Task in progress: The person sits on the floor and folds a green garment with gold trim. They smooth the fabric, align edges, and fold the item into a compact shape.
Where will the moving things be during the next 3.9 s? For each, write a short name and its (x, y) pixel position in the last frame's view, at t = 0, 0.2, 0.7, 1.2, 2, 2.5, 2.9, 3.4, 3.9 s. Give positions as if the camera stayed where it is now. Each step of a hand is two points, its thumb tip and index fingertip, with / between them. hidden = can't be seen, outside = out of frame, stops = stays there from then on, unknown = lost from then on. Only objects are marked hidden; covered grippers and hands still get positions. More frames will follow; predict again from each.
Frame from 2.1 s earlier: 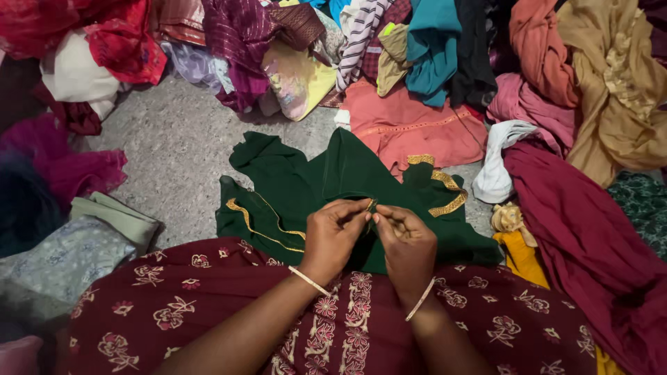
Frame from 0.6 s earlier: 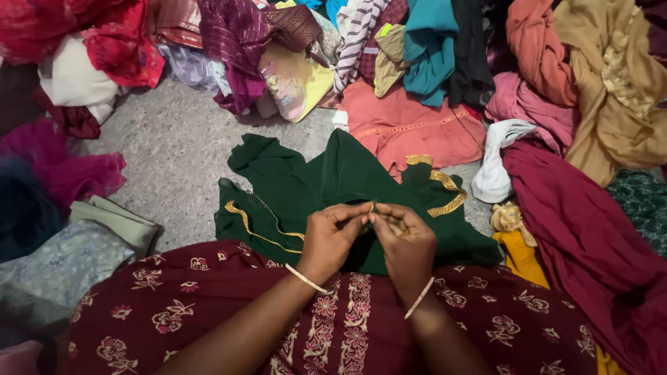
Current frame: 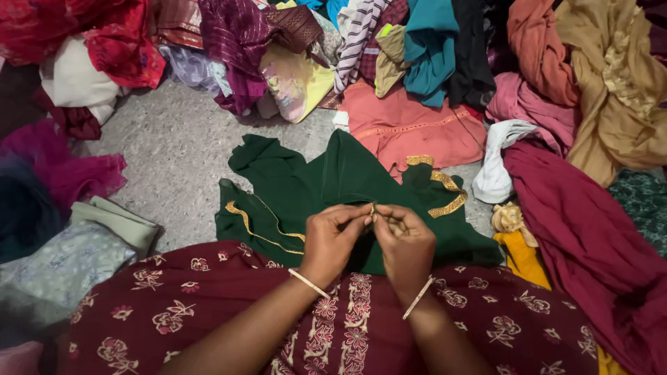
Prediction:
dark green cloth with gold border: (360, 216) (359, 216) (364, 223) (356, 242) (276, 191) (323, 159) (334, 195) (330, 212) (324, 237)
left hand: (366, 218)/(368, 206) (366, 219)/(367, 205) (361, 215)/(360, 205) (330, 198)/(333, 191) outside outside (214, 45)/(216, 39) (242, 126)/(243, 120) (311, 180)/(316, 169)
right hand: (378, 218)/(380, 208) (379, 220)/(376, 209) (390, 219)/(379, 202) (352, 196)/(338, 187) (379, 278)/(384, 245) (526, 180)/(541, 162) (510, 194)/(509, 182) (451, 218)/(454, 221) (348, 206)/(351, 192)

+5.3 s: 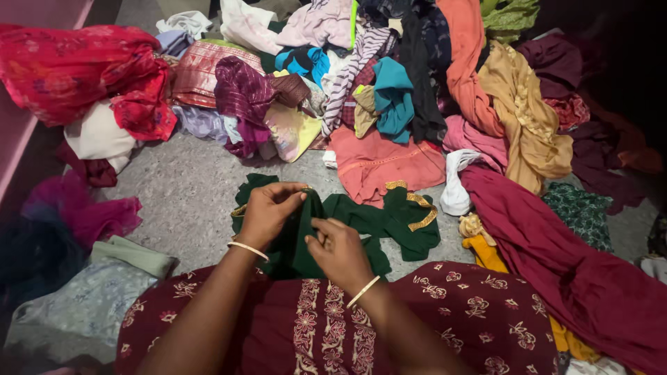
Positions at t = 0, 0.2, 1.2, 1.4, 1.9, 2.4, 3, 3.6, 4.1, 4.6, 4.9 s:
dark green cloth with gold border: (297, 242) (297, 241) (304, 237) (294, 230) (284, 221) (315, 214) (309, 225) (308, 217) (304, 218) (339, 176) (353, 153)
left hand: (303, 196)/(305, 190) (303, 197)/(306, 189) (295, 194)/(298, 185) (270, 177)/(272, 169) (221, 132)/(220, 123) (222, 130)/(221, 122) (254, 135)/(254, 124) (273, 113)/(273, 100) (257, 99)/(258, 85) (197, 38)/(195, 28) outside
right hand: (308, 237)/(312, 220) (309, 232)/(319, 207) (308, 267)/(318, 257) (320, 283)/(334, 274) (375, 297)/(386, 283) (433, 199)/(433, 209) (417, 233)/(416, 228) (372, 256)/(363, 249) (389, 216)/(389, 215) (500, 111)/(510, 106) (543, 61)/(535, 47)

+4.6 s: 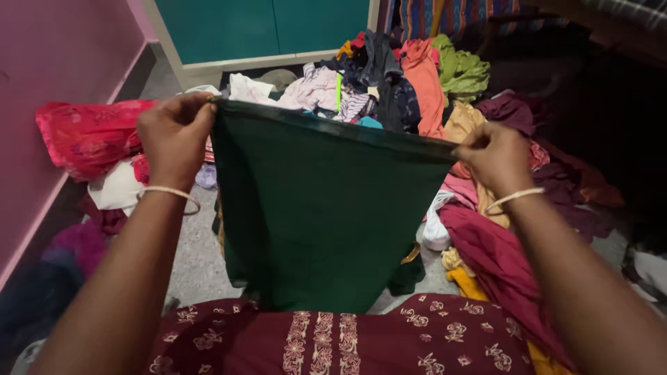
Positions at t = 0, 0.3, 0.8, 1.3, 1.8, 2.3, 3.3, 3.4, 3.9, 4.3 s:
dark green cloth with gold border: (323, 208) (333, 188) (352, 198) (335, 223) (314, 221) (310, 223) (317, 225) (317, 225) (313, 224) (333, 217)
left hand: (210, 104)/(209, 97) (199, 60)/(200, 55) (225, 88)/(229, 80) (229, 115)/(238, 107) (238, 118)/(238, 106) (233, 123)/(235, 110) (241, 138)/(245, 126) (241, 138)/(245, 126) (228, 131)/(230, 122) (220, 128)/(222, 116)
right hand: (458, 152)/(466, 148) (479, 113)/(472, 103) (510, 110)/(514, 103) (468, 171)/(475, 170) (437, 185)/(439, 182) (429, 202)/(423, 197) (439, 202)/(448, 202) (442, 202)/(452, 201) (446, 203)/(441, 195) (486, 186)/(483, 181)

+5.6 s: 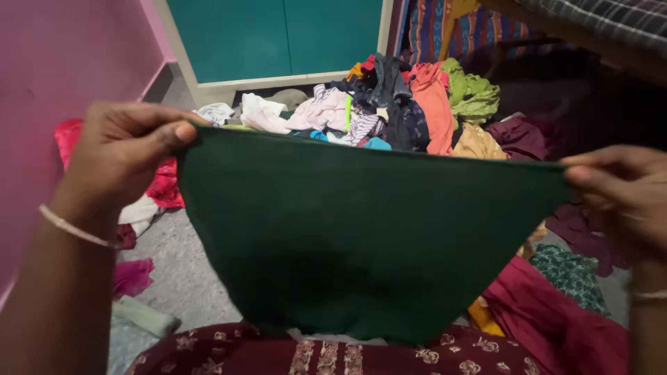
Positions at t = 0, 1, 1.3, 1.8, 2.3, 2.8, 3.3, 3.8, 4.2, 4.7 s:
dark green cloth with gold border: (354, 234) (348, 308) (348, 321) (349, 330) (353, 332) (353, 332) (353, 333) (326, 324) (311, 266) (381, 165)
left hand: (190, 133)/(204, 127) (337, 274)/(338, 269) (340, 299)/(340, 290) (345, 322)/(340, 292) (348, 325)/(349, 301) (347, 329)/(349, 300) (350, 335)/(350, 302) (293, 295)/(297, 268) (259, 178)/(261, 167) (306, 48)/(305, 44)
right hand: (561, 169)/(556, 162) (373, 283)/(366, 281) (372, 309)/(360, 299) (364, 329)/(357, 319) (361, 325)/(362, 317) (359, 322)/(361, 313) (363, 332)/(368, 318) (361, 374)/(360, 349) (383, 255)/(395, 229) (456, 67)/(484, 46)

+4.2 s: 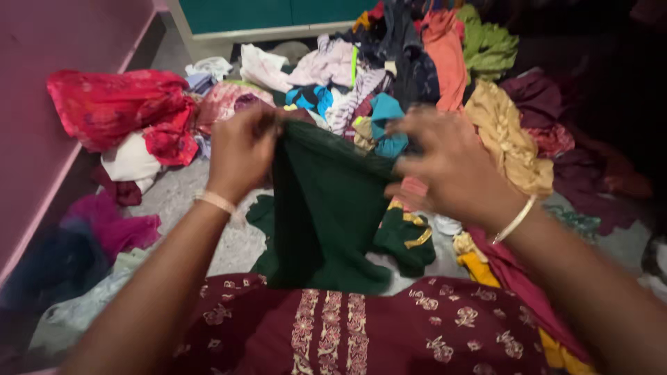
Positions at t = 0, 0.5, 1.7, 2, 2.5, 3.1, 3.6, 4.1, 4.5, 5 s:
dark green cloth with gold border: (328, 208) (396, 114) (396, 175) (395, 195) (499, 178) (510, 329) (527, 331) (504, 336) stops
left hand: (278, 127)/(279, 116) outside (418, 81)/(426, 65) (431, 98)/(416, 49) (371, 256)/(376, 229) (377, 314)/(379, 303) (394, 284)/(398, 279) (355, 323)/(372, 311) (362, 304)/(378, 290) (362, 295)/(369, 288)
right hand: (395, 197)/(408, 173) (477, 9)/outside (412, 102)/(425, 57) (439, 84)/(435, 76) (588, 106)/(588, 87) outside/(666, 355) outside outside outside outside

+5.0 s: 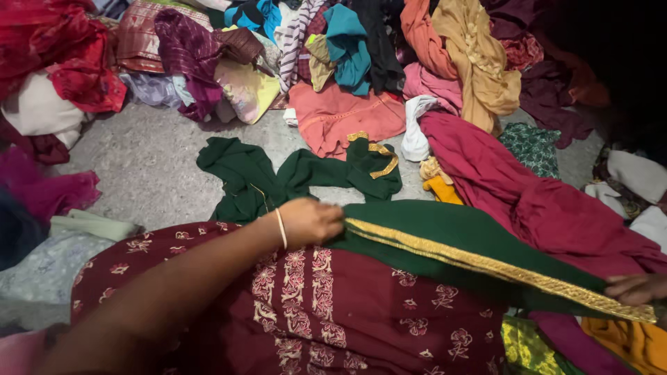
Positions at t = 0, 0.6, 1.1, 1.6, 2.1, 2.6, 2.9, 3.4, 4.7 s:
dark green cloth with gold border: (469, 255) (500, 240) (389, 147) (322, 148) (313, 137) (319, 165) (325, 159) (331, 121) (327, 196)
left hand: (327, 232)/(335, 225) (332, 227)/(330, 221) (255, 122)/(271, 100) (204, 133)/(213, 117) (210, 157)/(220, 148) (238, 189)/(238, 170) (276, 183)/(273, 156) (304, 182)/(295, 143) (228, 174)/(219, 154)
right hand: (622, 306)/(607, 293) (614, 234)/(610, 223) (517, 118)/(522, 103) (426, 125)/(427, 116) (414, 132)/(415, 125) (403, 175)/(400, 171) (397, 164)/(390, 154) (351, 61)/(356, 52) (414, 161)/(416, 163)

